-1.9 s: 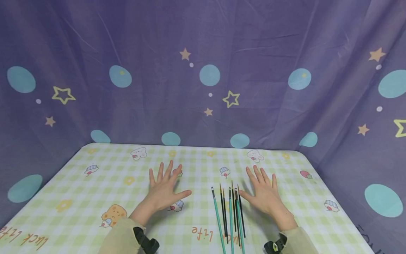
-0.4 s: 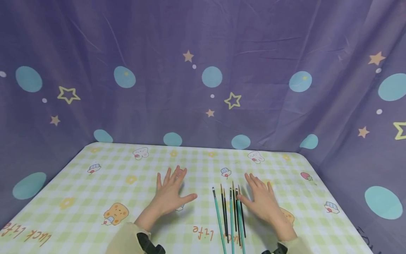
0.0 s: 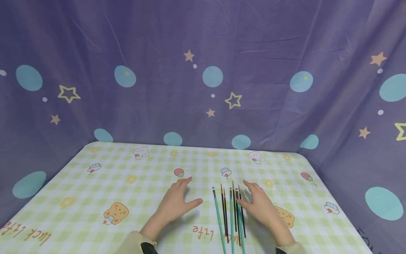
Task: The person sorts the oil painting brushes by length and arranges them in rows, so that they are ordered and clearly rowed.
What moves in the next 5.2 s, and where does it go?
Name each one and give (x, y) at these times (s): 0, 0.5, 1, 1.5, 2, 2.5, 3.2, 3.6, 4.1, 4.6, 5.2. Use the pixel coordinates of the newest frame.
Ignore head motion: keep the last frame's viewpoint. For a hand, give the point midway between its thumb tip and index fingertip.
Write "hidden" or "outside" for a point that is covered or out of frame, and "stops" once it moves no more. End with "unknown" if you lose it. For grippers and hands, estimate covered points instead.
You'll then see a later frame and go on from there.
teal paintbrush: (219, 220) (219, 220) (219, 220) (219, 220) (218, 219) (213, 217) (206, 211) (195, 206) (187, 196) (178, 188) (174, 182)
left hand: (192, 188) (203, 196) (212, 202) (212, 203) (212, 201) (212, 200) (205, 194) (194, 189) (185, 181) (176, 173) (172, 167)
right hand: (236, 189) (237, 196) stops

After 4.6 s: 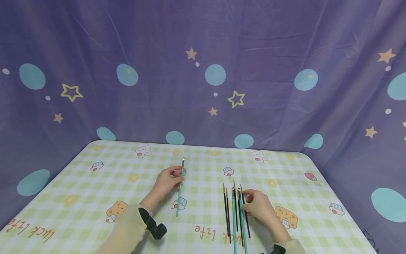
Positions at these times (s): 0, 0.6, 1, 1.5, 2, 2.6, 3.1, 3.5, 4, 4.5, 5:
teal paintbrush: (180, 187) (176, 181) (174, 177) (173, 174) (170, 173) (170, 170) stops
left hand: (178, 172) (175, 166) (171, 164) (170, 162) (168, 161) (168, 160) stops

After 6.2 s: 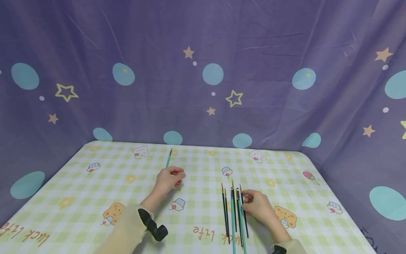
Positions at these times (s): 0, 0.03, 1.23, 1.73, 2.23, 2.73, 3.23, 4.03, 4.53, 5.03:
black paintbrush: (225, 210) (225, 210) (225, 210) (225, 210) (225, 210) (224, 210) (221, 208) (218, 205) (216, 203) (209, 204)
left hand: (180, 173) (181, 173) (208, 192) (218, 197) (220, 196) (220, 196) (217, 194) (216, 194) (214, 191) (207, 190)

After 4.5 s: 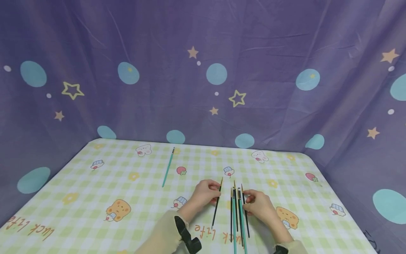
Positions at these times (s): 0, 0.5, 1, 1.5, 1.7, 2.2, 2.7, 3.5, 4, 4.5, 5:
black paintbrush: (218, 202) (210, 203) (196, 207) (185, 210) (182, 211) (173, 213) (161, 215) (154, 218) stops
left hand: (216, 191) (209, 189) (195, 191) (185, 194) (182, 194) (173, 197) (161, 199) (154, 203) (155, 203) (155, 202) (158, 198)

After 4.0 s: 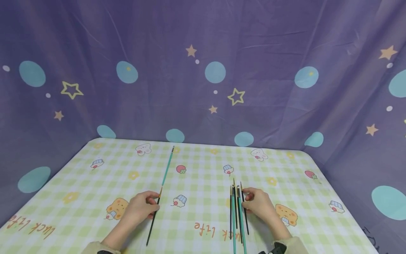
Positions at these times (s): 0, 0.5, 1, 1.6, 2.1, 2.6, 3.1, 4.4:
left hand: (155, 201) (155, 201) (157, 196) (182, 194) (201, 196) (216, 199) (224, 200) (225, 199)

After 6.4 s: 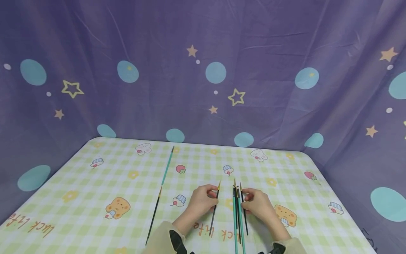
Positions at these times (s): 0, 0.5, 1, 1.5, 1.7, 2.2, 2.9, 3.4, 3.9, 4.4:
thin black paintbrush: (214, 209) (203, 211) (191, 212) (176, 214) (173, 214) (165, 216) (160, 216) (160, 215) (158, 225) (158, 225)
left hand: (213, 195) (202, 195) (189, 196) (176, 198) (172, 199) (164, 201) (158, 201) (159, 202) (160, 200) (177, 193)

